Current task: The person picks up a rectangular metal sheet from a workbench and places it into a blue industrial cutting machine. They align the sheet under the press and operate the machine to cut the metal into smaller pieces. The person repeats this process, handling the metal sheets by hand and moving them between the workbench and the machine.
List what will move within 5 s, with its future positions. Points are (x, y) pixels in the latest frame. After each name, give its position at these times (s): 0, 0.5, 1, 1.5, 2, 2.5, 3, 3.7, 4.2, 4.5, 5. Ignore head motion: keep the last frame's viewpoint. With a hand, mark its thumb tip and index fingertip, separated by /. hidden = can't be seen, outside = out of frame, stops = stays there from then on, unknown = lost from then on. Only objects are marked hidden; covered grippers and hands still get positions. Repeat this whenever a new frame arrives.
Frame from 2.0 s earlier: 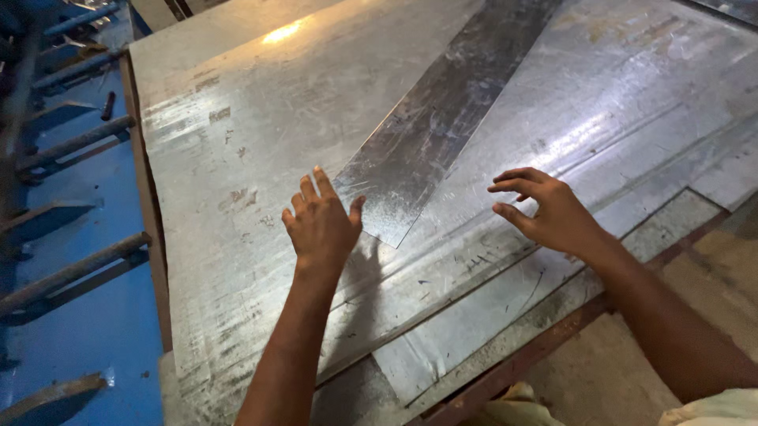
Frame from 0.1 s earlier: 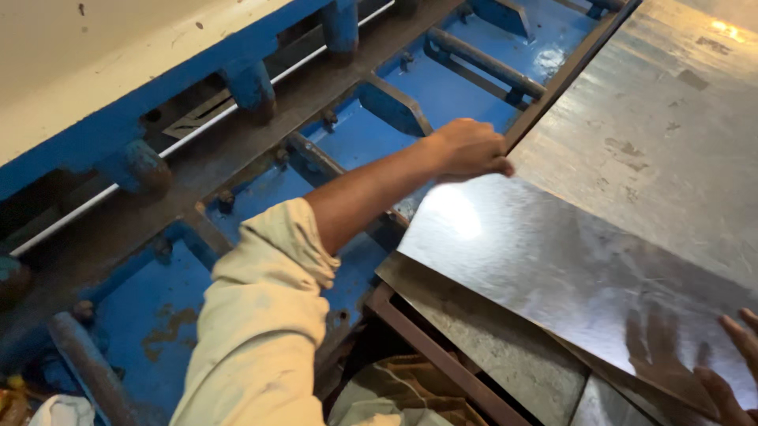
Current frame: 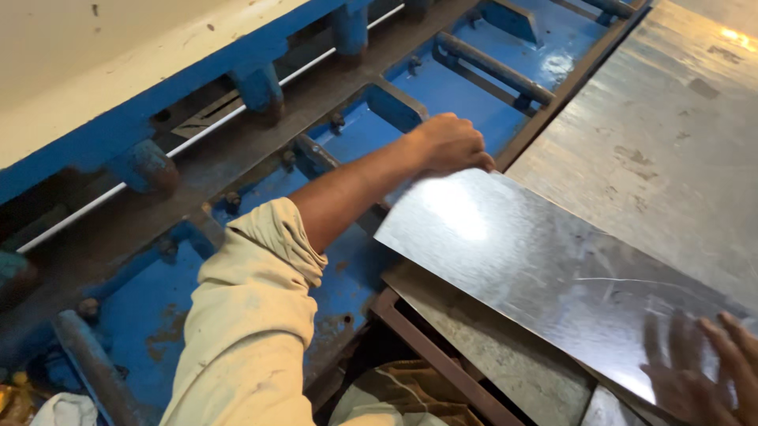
long rectangular galvanized metal sheet: (574, 284) (492, 268) (446, 241) (410, 226) (360, 222) (353, 221) (355, 222) (350, 218) (344, 208) (343, 207) (357, 186)
left hand: (496, 170)/(467, 164) (393, 151)/(396, 137) (381, 232)/(388, 225) (332, 215)/(330, 211) (303, 224)/(308, 203) (306, 212)/(304, 207) (275, 191)/(272, 170) (263, 195)/(259, 167) (259, 196)/(255, 168) (255, 197)/(251, 169) (253, 187)/(249, 162)
right hand: (672, 374)/(693, 346) (571, 349)/(580, 300) (507, 312)/(518, 261) (432, 285)/(447, 234) (369, 252)/(367, 213) (442, 239)/(444, 212) (403, 195)/(396, 172) (428, 207)/(421, 191) (422, 202)/(415, 191) (421, 201)/(413, 188) (415, 199)/(403, 180)

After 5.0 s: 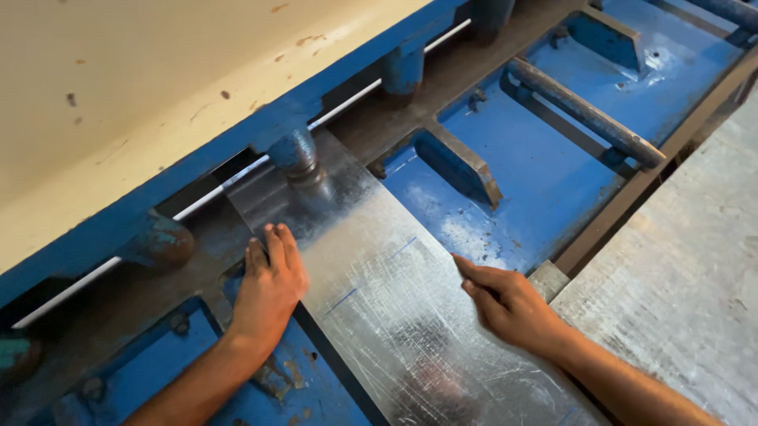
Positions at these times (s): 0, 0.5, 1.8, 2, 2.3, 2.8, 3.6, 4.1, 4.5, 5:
left hand: (277, 254)/(274, 226) (275, 254)/(273, 229) (278, 257)/(277, 227) (285, 257)/(282, 229) (296, 272)/(284, 242) (284, 269)/(279, 244) (278, 275)/(277, 248) (274, 276)/(273, 251) (279, 271)/(278, 246) (284, 277)/(283, 251)
right hand: (465, 285)/(451, 255) (465, 284)/(450, 252) (465, 284)/(455, 260) (471, 288)/(457, 260) (471, 286)/(456, 255) (467, 285)/(452, 254) (466, 287)/(454, 258) (467, 288)/(451, 258) (472, 286)/(457, 256) (467, 282)/(461, 267)

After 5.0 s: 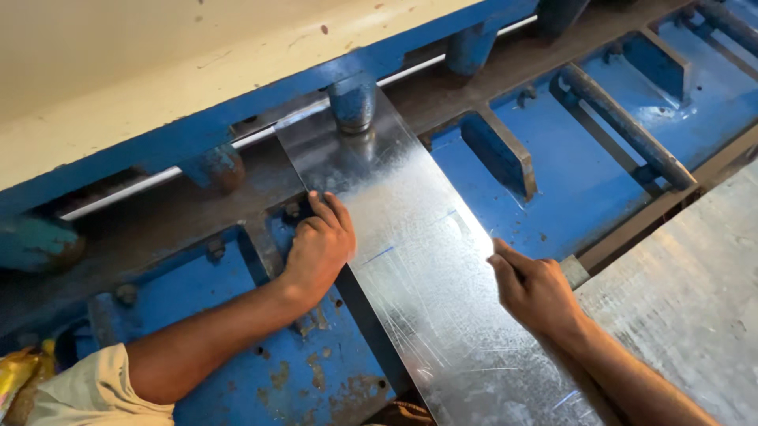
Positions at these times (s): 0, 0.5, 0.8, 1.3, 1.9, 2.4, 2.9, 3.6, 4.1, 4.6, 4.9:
long rectangular galvanized metal sheet: (429, 266) (438, 261) (431, 267) (434, 258) (433, 257) (432, 262) (426, 254) (421, 247) (422, 242) (419, 246) (426, 247)
left hand: (318, 220)/(323, 195) (349, 232)/(357, 213) (361, 241)/(370, 216) (339, 209)/(344, 180) (327, 196)/(331, 169) (326, 195)/(329, 168) (323, 196)/(327, 168) (321, 195)/(323, 168) (318, 197)/(324, 168) (319, 198)/(320, 167) (320, 192)/(321, 167)
right hand: (496, 258)/(490, 245) (468, 208)/(466, 215) (440, 159)/(453, 128) (480, 240)/(485, 241) (494, 257)/(495, 230) (490, 254)/(491, 229) (487, 252)/(487, 229) stops

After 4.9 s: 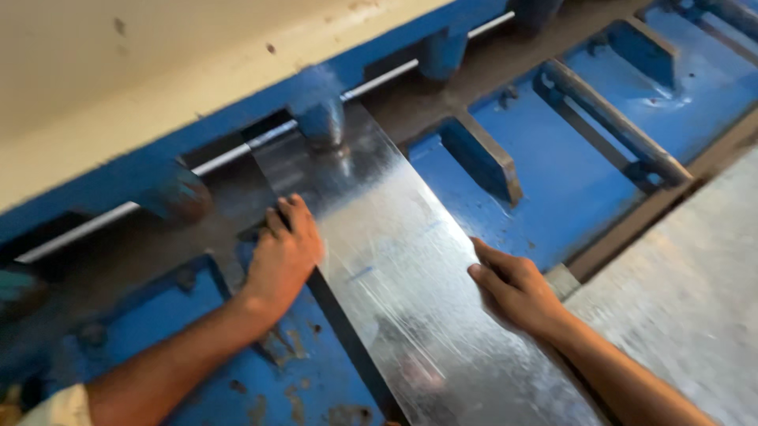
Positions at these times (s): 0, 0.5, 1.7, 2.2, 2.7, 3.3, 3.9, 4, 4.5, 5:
left hand: (293, 225)/(291, 199) (282, 233)/(280, 214) (287, 229)/(285, 206) (288, 233)/(288, 207) (286, 231)/(288, 206) (322, 271)/(330, 237) (313, 249)/(311, 222) (308, 241)/(305, 216) (304, 237)/(301, 214) (304, 235)/(302, 215)
right hand: (473, 268)/(469, 245) (474, 264)/(472, 245) (472, 260)/(472, 243) (474, 263)/(472, 247) (477, 264)/(475, 245) (404, 162)/(425, 134) (477, 270)/(487, 289) (470, 262)/(474, 279) (489, 282)/(484, 258) (481, 276)/(477, 256)

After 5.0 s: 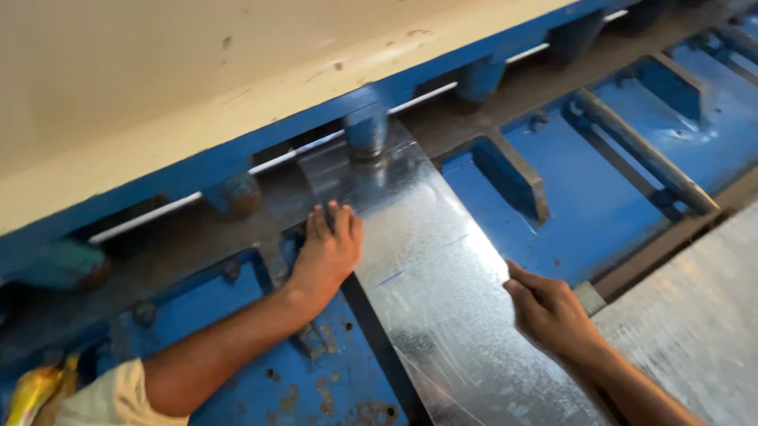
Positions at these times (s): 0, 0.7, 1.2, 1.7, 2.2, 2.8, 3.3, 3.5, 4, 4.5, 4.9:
long rectangular galvanized metal sheet: (436, 284) (435, 282) (437, 284) (436, 280) (439, 279) (440, 286) (438, 280) (440, 281) (440, 287) (444, 287) (454, 301)
left hand: (343, 229)/(344, 210) (341, 222)/(344, 207) (341, 222)/(343, 205) (345, 225)/(346, 206) (343, 224)/(346, 207) (338, 230)/(344, 202) (333, 231)/(343, 201) (333, 233)/(344, 202) (335, 230)/(343, 206) (345, 237)/(347, 210) (364, 251)/(370, 226)
right hand: (510, 285)/(506, 266) (508, 282)/(501, 264) (509, 282)/(506, 264) (508, 282)/(507, 267) (508, 284)/(508, 271) (511, 284)/(507, 252) (510, 279)/(503, 248) (511, 280)/(505, 250) (509, 285)/(503, 252) (501, 280)/(505, 267) (443, 191)/(451, 197)

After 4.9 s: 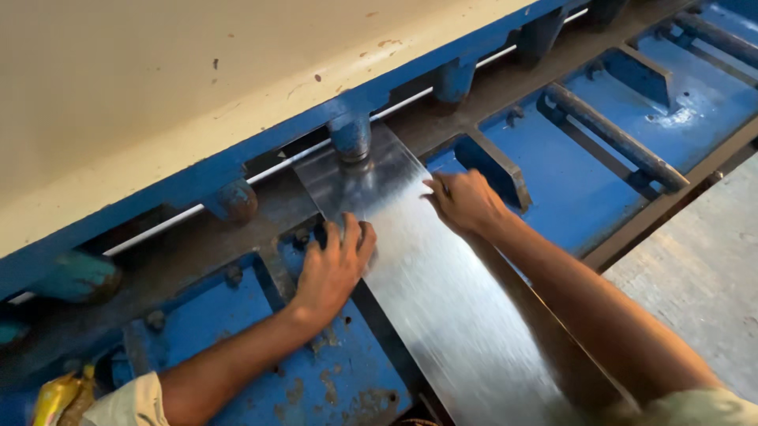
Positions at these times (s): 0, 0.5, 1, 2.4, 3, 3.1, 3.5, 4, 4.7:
long rectangular galvanized metal sheet: (448, 290) (441, 276) (450, 277) (449, 272) (448, 271) (449, 270) (442, 270) stops
left hand: (356, 249)/(360, 224) (364, 249)/(374, 226) (340, 230)/(339, 198) (333, 219)/(335, 192) (334, 219)/(334, 191) (335, 219)/(333, 191) (336, 221)/(331, 192) (335, 230)/(337, 209) (332, 236)/(338, 217)
right hand: (428, 185)/(437, 190) (493, 264)/(508, 233) (476, 248)/(482, 224) (487, 262)/(499, 232) (487, 262)/(497, 232) (487, 263)/(497, 232) (485, 263)/(495, 232) (489, 260)/(494, 215) (493, 261)/(493, 223)

